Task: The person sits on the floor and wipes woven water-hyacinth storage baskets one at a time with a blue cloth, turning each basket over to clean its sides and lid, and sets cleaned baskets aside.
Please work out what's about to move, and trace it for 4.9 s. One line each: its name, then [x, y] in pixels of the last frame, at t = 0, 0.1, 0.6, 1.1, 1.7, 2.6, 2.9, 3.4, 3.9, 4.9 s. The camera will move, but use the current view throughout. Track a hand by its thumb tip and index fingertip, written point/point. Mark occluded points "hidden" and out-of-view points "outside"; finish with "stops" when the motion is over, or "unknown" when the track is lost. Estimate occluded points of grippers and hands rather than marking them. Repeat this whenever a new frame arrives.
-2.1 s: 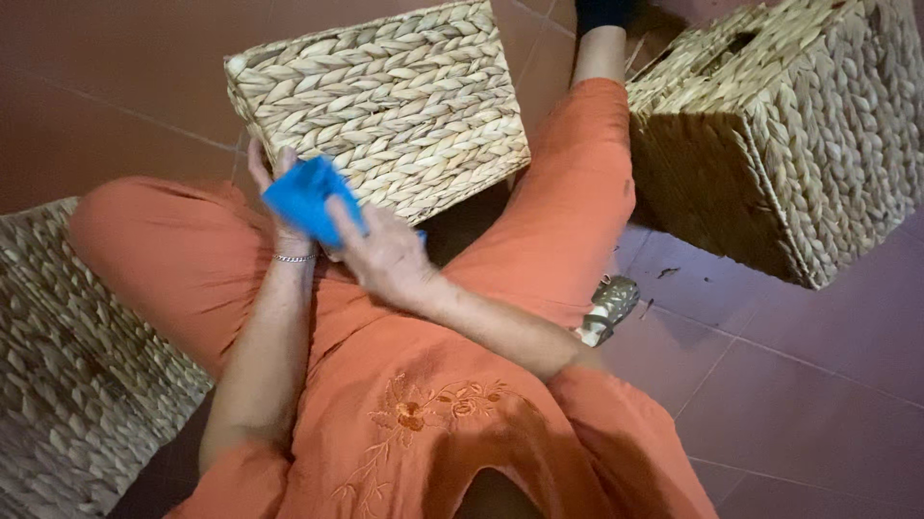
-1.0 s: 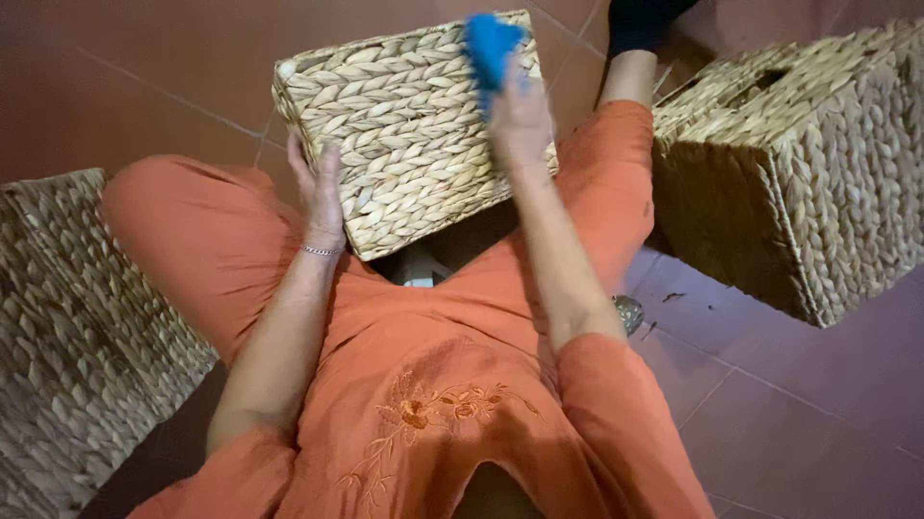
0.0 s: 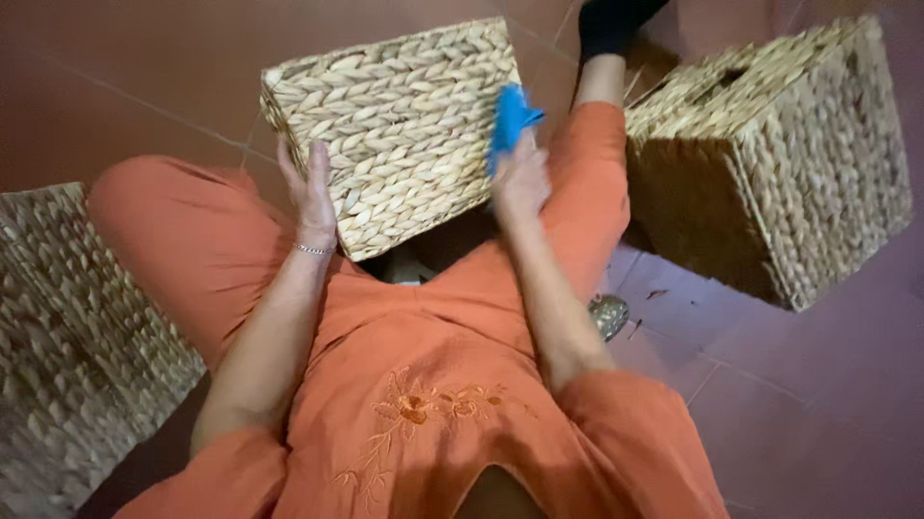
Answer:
blue cloth: [510, 121] [447, 144] [492, 102] [319, 145] [480, 106] [564, 116] [574, 135] [593, 39] [366, 164] [557, 25]
woven water-hyacinth basket: [397, 136] [402, 136] [399, 138] [409, 129] [409, 138] [415, 123] [445, 88] [440, 110] [464, 98] [443, 118]
left hand: [317, 142]/[284, 127] [313, 142]/[284, 128] [308, 144]/[287, 129] [300, 142]/[288, 123] [312, 139]/[294, 126] [360, 176]/[291, 111] [374, 199]/[303, 115] [388, 197]/[342, 151] [404, 197]/[357, 148] [398, 200]/[341, 147]
right hand: [494, 151]/[525, 114] [444, 184]/[461, 143] [484, 122]/[515, 85] [354, 182]/[344, 128] [474, 137]/[497, 93] [571, 79]/[559, 71] [601, 80]/[589, 63] [572, 71]/[615, 25] [421, 187]/[392, 158] [555, 65]/[562, 11]

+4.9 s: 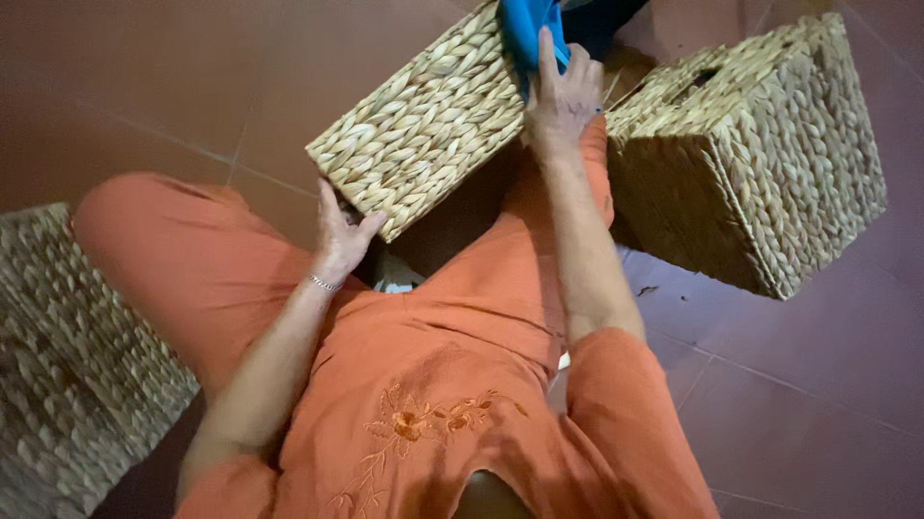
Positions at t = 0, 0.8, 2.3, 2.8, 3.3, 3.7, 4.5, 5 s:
blue cloth: [531, 32] [560, 56] [548, 103] [523, 96] hidden hidden [485, 149] [652, 195]
woven water-hyacinth basket: [426, 127] [433, 129] hidden [175, 161] [200, 216] [118, 234] [108, 259] [100, 284]
right hand: [532, 70]/[535, 18] [545, 93]/[569, 38] [543, 90]/[570, 64] [517, 94]/[534, 61] [457, 109]/[464, 77] [430, 115]/[438, 93] [452, 115]/[457, 106] [646, 207]/[655, 191]

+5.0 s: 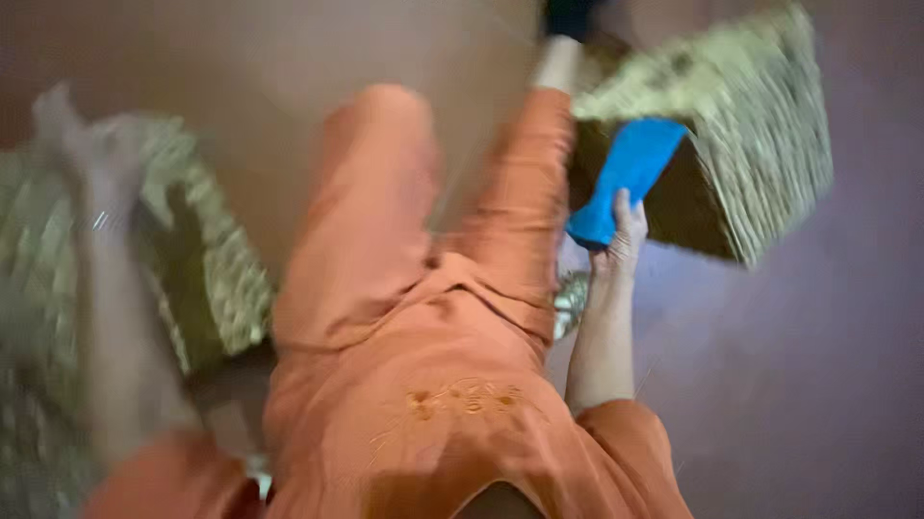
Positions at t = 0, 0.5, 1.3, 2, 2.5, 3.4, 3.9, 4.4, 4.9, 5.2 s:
blue cloth: [627, 176] [735, 311] [804, 291] outside [516, 32] [351, 122] [557, 22] [425, 83] [356, 110] [406, 77]
woven water-hyacinth basket: [739, 137] [739, 137] [728, 167] [419, 97] [418, 121] [434, 103] stops
left hand: [126, 107]/[77, 71] [519, 115]/[526, 100] [642, 134]/[664, 52] [302, 115]/[266, 96] [324, 140]/[316, 130] [316, 139]/[298, 117] [343, 141]/[304, 110] [329, 147]/[297, 118] [293, 142]/[311, 134] [324, 153]/[322, 137]
right hand: [623, 187]/[628, 172] [737, 305]/[735, 302] [778, 293]/[794, 284] outside [491, 74]/[531, 42] [388, 161]/[384, 127] [539, 64]/[576, 29] [468, 116]/[459, 77] [391, 156]/[383, 127] [457, 113]/[438, 72]

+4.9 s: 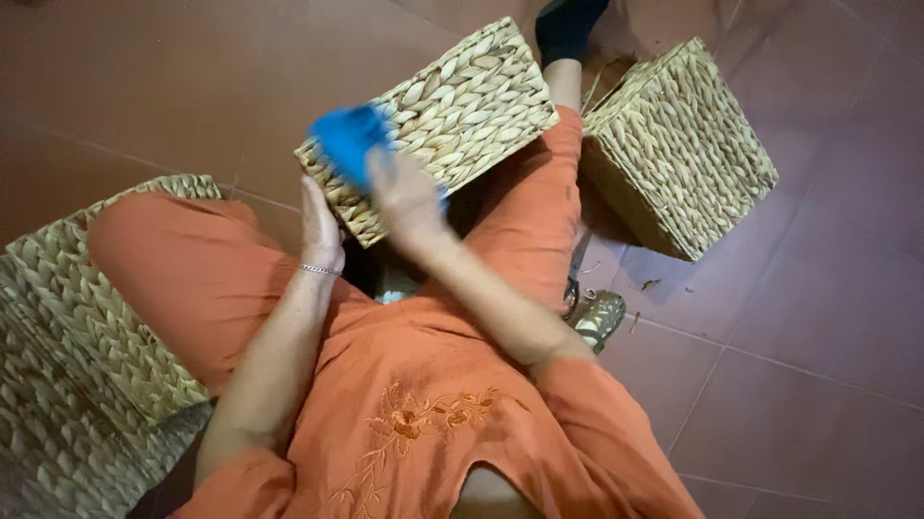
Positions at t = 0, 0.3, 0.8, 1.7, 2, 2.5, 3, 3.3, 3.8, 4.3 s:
blue cloth: [351, 141] [398, 107] [538, 48] [375, 187] [354, 188] [359, 167] [473, 9] [354, 218] [468, 36] [468, 65]
woven water-hyacinth basket: [433, 130] [431, 129] [400, 132] [442, 140] [449, 138] [449, 132] [430, 149] [438, 136] [422, 151] [425, 147]
left hand: [305, 174]/[326, 165] [330, 182]/[333, 168] [314, 177]/[311, 167] [312, 169]/[340, 145] [342, 166]/[348, 138] [331, 156]/[352, 131] stops
right hand: [387, 181]/[375, 155] [451, 137]/[427, 100] [533, 45]/[532, 38] [395, 225]/[394, 167] [400, 231]/[372, 187] [398, 206]/[375, 160] [486, 57]/outside [396, 259]/[367, 218] [486, 102]/[488, 38] [497, 120]/[490, 65]

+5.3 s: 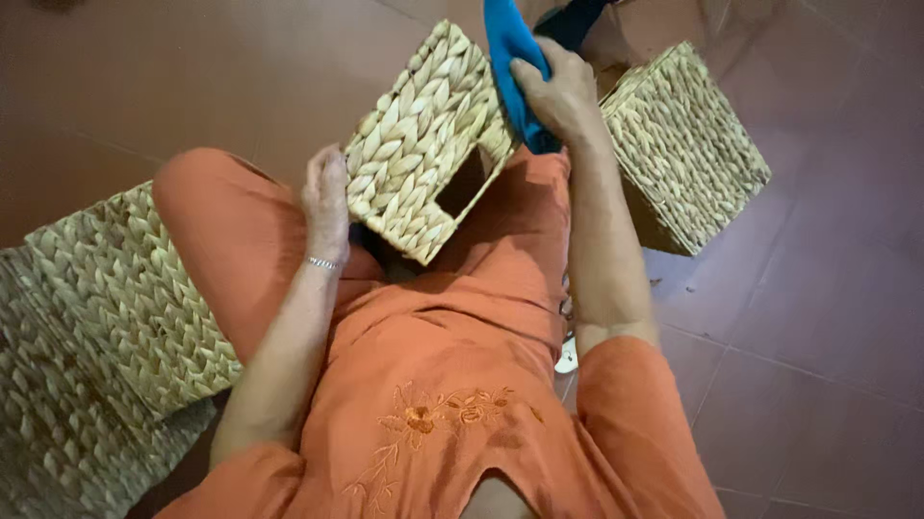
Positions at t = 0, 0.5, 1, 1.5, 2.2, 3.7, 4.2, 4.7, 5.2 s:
blue cloth: [515, 69] [506, 98] [361, 174] [513, 99] [374, 217] [367, 209] [529, 57] [464, 133] [374, 207]
woven water-hyacinth basket: [430, 141] [407, 147] [419, 129] [393, 155] [448, 142] [446, 136] [434, 143] [447, 144] [446, 138]
left hand: [336, 158]/[341, 148] [296, 164]/[324, 150] [273, 163]/[291, 148] [291, 175]/[283, 170] [324, 187]/[336, 176] [320, 176]/[334, 166] [326, 174]/[340, 163] [326, 179]/[340, 170] [321, 180]/[334, 172]
right hand: [517, 64]/[527, 37] [513, 124]/[513, 83] [386, 222]/[383, 169] [507, 97]/[519, 71] [397, 257]/[378, 221] [383, 251]/[362, 214] [517, 103]/[533, 44] [481, 170]/[463, 133] [386, 245]/[375, 206]

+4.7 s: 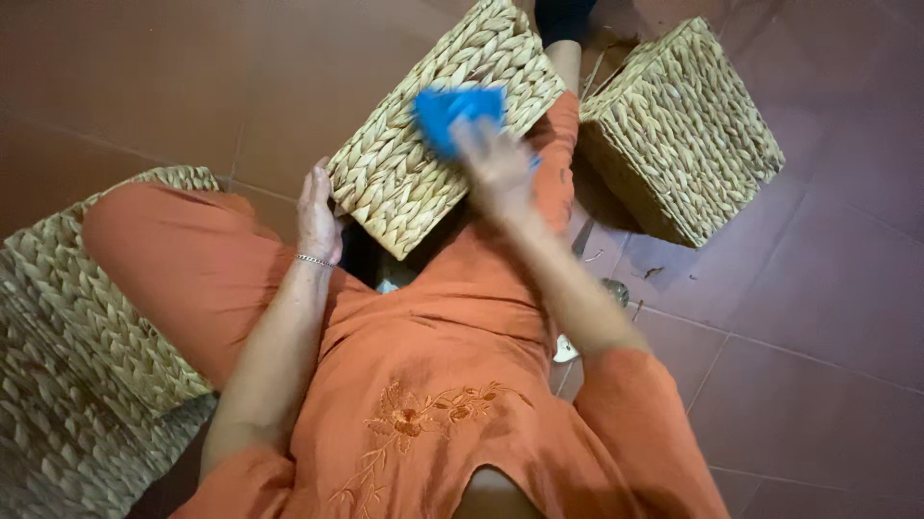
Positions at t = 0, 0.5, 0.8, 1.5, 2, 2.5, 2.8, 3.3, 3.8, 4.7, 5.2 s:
blue cloth: [456, 118] [363, 200] [420, 91] [383, 189] [389, 162] [521, 49] [390, 182] outside [536, 23] [351, 158] [352, 175]
woven water-hyacinth basket: [440, 127] [440, 120] [428, 138] [416, 136] [397, 132] [412, 135] [437, 128] [435, 135] [414, 134] [425, 98] [442, 109]
left hand: [313, 168]/[329, 156] [308, 169]/[323, 158] [316, 177]/[318, 163] [285, 178]/[303, 171] [267, 175]/[279, 167] [297, 172]/[310, 174] [301, 165]/[326, 158] [321, 155]/[340, 151] [303, 166]/[345, 151] [300, 117]/[321, 99] [353, 169]/[354, 141]
right hand: [476, 156]/[455, 119] [377, 238]/[364, 200] [438, 127]/[419, 75] [398, 222]/[385, 190] [401, 205]/[389, 159] [518, 94]/[534, 41] [411, 225]/[392, 185] [517, 44]/outside [521, 13]/outside [403, 198]/[378, 139] [380, 226]/[361, 169]

